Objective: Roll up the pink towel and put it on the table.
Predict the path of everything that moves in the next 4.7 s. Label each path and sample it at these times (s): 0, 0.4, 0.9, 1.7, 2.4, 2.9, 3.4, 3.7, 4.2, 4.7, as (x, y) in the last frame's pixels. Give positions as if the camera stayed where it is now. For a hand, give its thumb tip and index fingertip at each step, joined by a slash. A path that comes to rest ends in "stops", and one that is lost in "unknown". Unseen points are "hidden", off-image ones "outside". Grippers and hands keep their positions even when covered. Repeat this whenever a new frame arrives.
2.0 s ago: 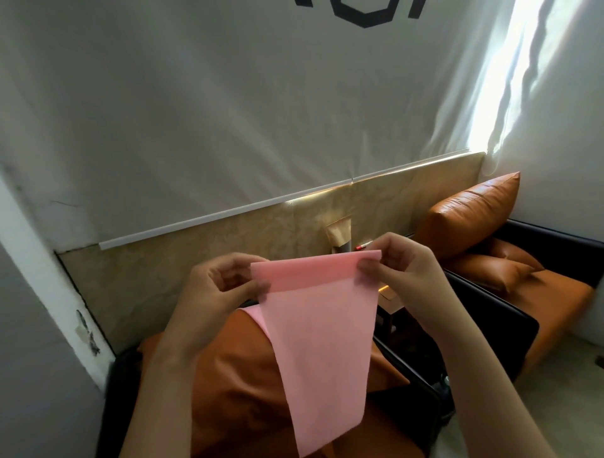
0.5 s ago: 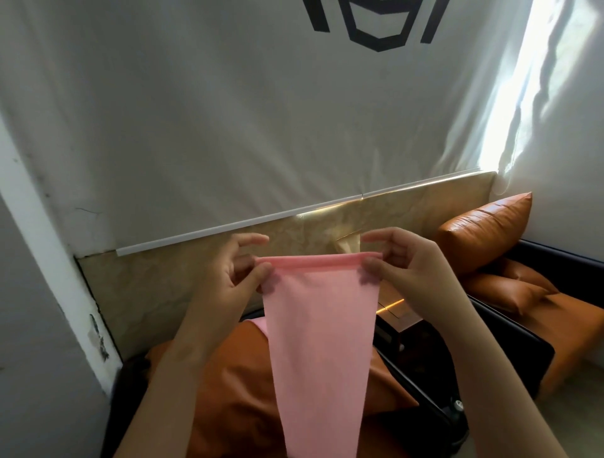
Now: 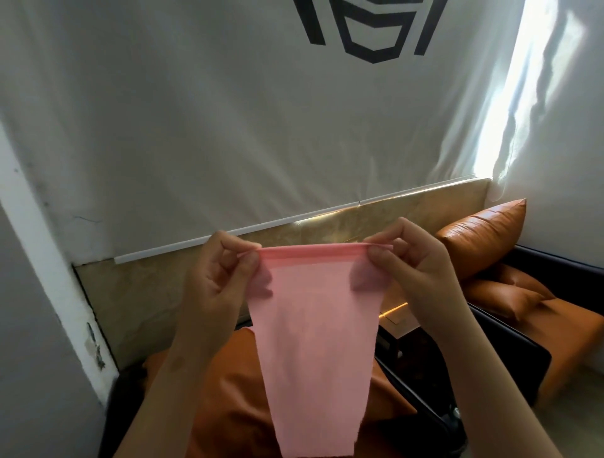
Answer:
pink towel: (317, 340) (332, 347) (331, 354) (324, 312) (319, 293) (324, 281) (331, 278) (333, 287) (322, 298) (289, 296)
left hand: (258, 252)/(260, 255) (262, 271)/(265, 258) (276, 268)/(281, 266) (268, 242)/(260, 240) (268, 237)/(271, 211) (264, 217)/(276, 211) (269, 215)/(271, 209) (288, 217)/(277, 214) (272, 233)/(279, 220) (236, 226)/(246, 218)
right hand: (366, 250)/(368, 253) (377, 263)/(391, 256) (379, 269)/(376, 265) (383, 239)/(375, 234) (362, 227)/(360, 205) (376, 206)/(377, 203) (413, 216)/(389, 202) (389, 224)/(383, 202) (375, 222)/(370, 210) (355, 224)/(347, 214)

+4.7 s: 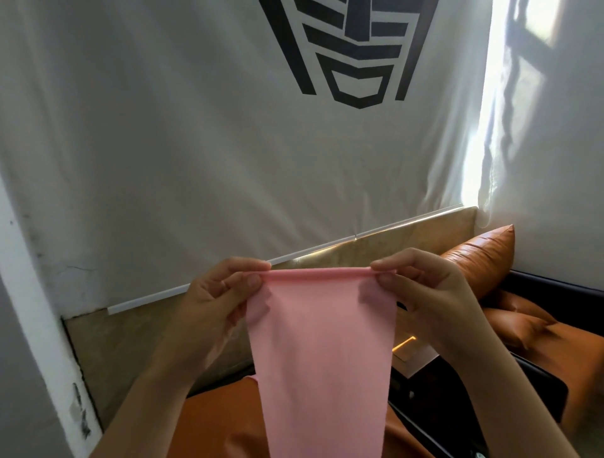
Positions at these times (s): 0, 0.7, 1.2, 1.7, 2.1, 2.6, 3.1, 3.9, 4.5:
pink towel: (322, 359) (303, 385) (326, 322) (347, 290) (348, 275) (319, 283) (317, 276) (354, 265) (329, 249)
left hand: (261, 285)/(270, 275) (258, 302)/(260, 296) (293, 267)/(291, 269) (312, 245)/(315, 243) (312, 232)/(317, 230) (297, 245)/(296, 235) (292, 236)/(292, 235) (330, 227)/(331, 221) (303, 219)/(306, 212)
right hand: (385, 280)/(372, 267) (352, 295)/(348, 290) (359, 259)/(358, 259) (368, 241)/(366, 238) (371, 234)/(365, 227) (341, 248)/(340, 236) (338, 238)/(334, 235) (370, 228)/(368, 223) (347, 216)/(345, 212)

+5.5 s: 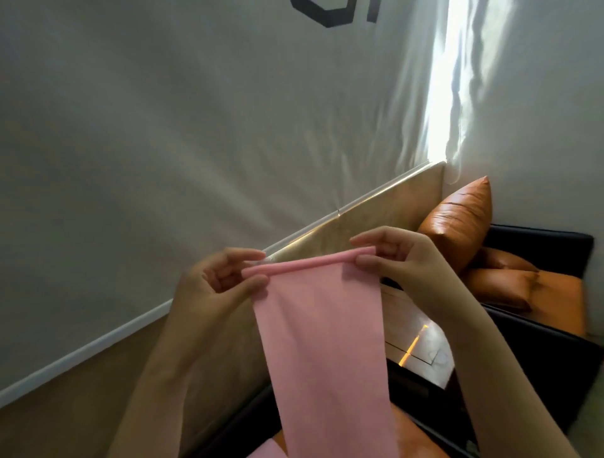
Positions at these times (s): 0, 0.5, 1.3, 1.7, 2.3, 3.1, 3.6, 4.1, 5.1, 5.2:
pink towel: (327, 351) (328, 433) outside outside outside outside outside (327, 457) outside outside
left hand: (270, 281)/(272, 260) (258, 348)/(261, 339) (256, 387)/(246, 356) (250, 391)/(252, 377) (250, 391)/(256, 392) (255, 395)/(263, 380) (264, 384)/(271, 382) (267, 392)/(269, 376) (270, 396)/(264, 368) (269, 398)/(266, 373)
right hand: (356, 260)/(351, 245) (350, 328)/(348, 319) (343, 362)/(337, 346) (347, 352)/(342, 350) (345, 376)/(352, 372) (353, 359)/(345, 352) (344, 361)/(350, 356) (347, 365)/(339, 351) (352, 367)/(342, 346) (353, 370)/(342, 348)

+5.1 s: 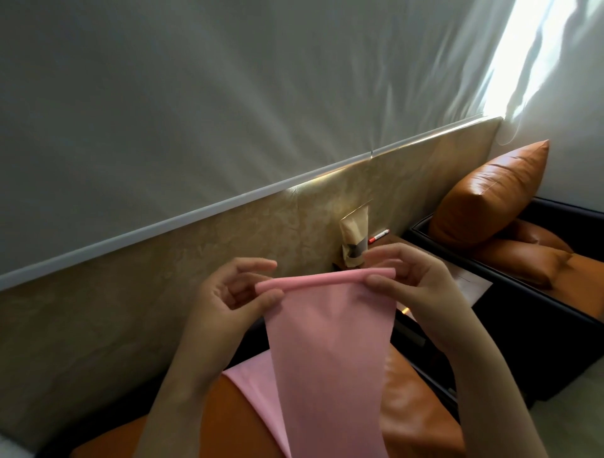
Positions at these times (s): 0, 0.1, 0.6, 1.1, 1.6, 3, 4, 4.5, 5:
left hand: (284, 294)/(280, 270) (281, 297)/(282, 275) (279, 293)/(284, 284) (293, 293)/(286, 290) (287, 302)/(289, 285) (278, 290)/(282, 283) (284, 300)/(286, 282) (277, 292)/(288, 277) (279, 290)/(287, 286)
right hand: (369, 284)/(361, 265) (369, 287)/(360, 268) (371, 281)/(364, 273) (372, 288)/(363, 278) (367, 288)/(359, 277) (358, 285)/(353, 275) (364, 288)/(353, 273) (366, 277)/(357, 269) (361, 291)/(363, 286)

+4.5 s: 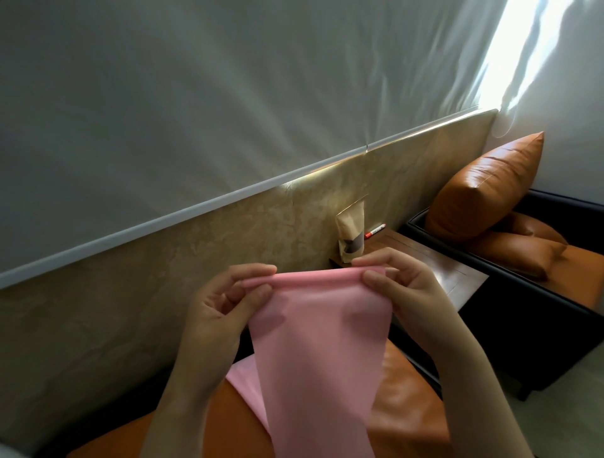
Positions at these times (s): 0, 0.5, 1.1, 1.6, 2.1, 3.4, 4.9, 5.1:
pink towel: (318, 357) (320, 362) (321, 360) (310, 358) (317, 365) (307, 366) (315, 363) (314, 362)
left hand: (269, 291)/(280, 276) (271, 289)/(280, 285) (273, 294)/(275, 283) (267, 293)/(270, 274) (271, 293)/(281, 290) (270, 296)/(262, 275) (275, 298)/(280, 286) (273, 293)/(278, 283)
right hand: (360, 273)/(352, 265) (356, 289)/(358, 283) (356, 282)/(349, 276) (367, 281)/(350, 270) (355, 281)/(348, 265) (358, 289)/(346, 269) (355, 287)/(351, 275) (355, 281)/(350, 273)

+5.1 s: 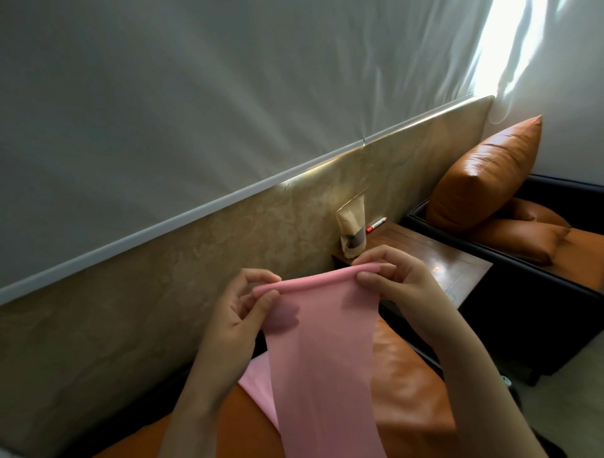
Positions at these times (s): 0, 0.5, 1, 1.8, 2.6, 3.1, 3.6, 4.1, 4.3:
pink towel: (322, 359) (332, 360) (326, 361) (304, 356) (301, 355) (309, 360) (313, 354) (297, 360) (311, 369)
left hand: (278, 293)/(282, 282) (266, 289)/(270, 286) (268, 295)/(274, 279) (251, 293)/(261, 284) (248, 285)/(260, 273) (265, 288)/(264, 267) (276, 280)/(280, 272) (278, 285)/(278, 277) (297, 291)/(299, 272)
right hand: (359, 276)/(353, 268) (364, 278)/(364, 265) (359, 282)/(357, 264) (355, 278)/(350, 269) (353, 278)/(349, 268) (350, 275)/(350, 260) (361, 275)/(357, 266) (354, 289)/(353, 274) (374, 300)/(371, 285)

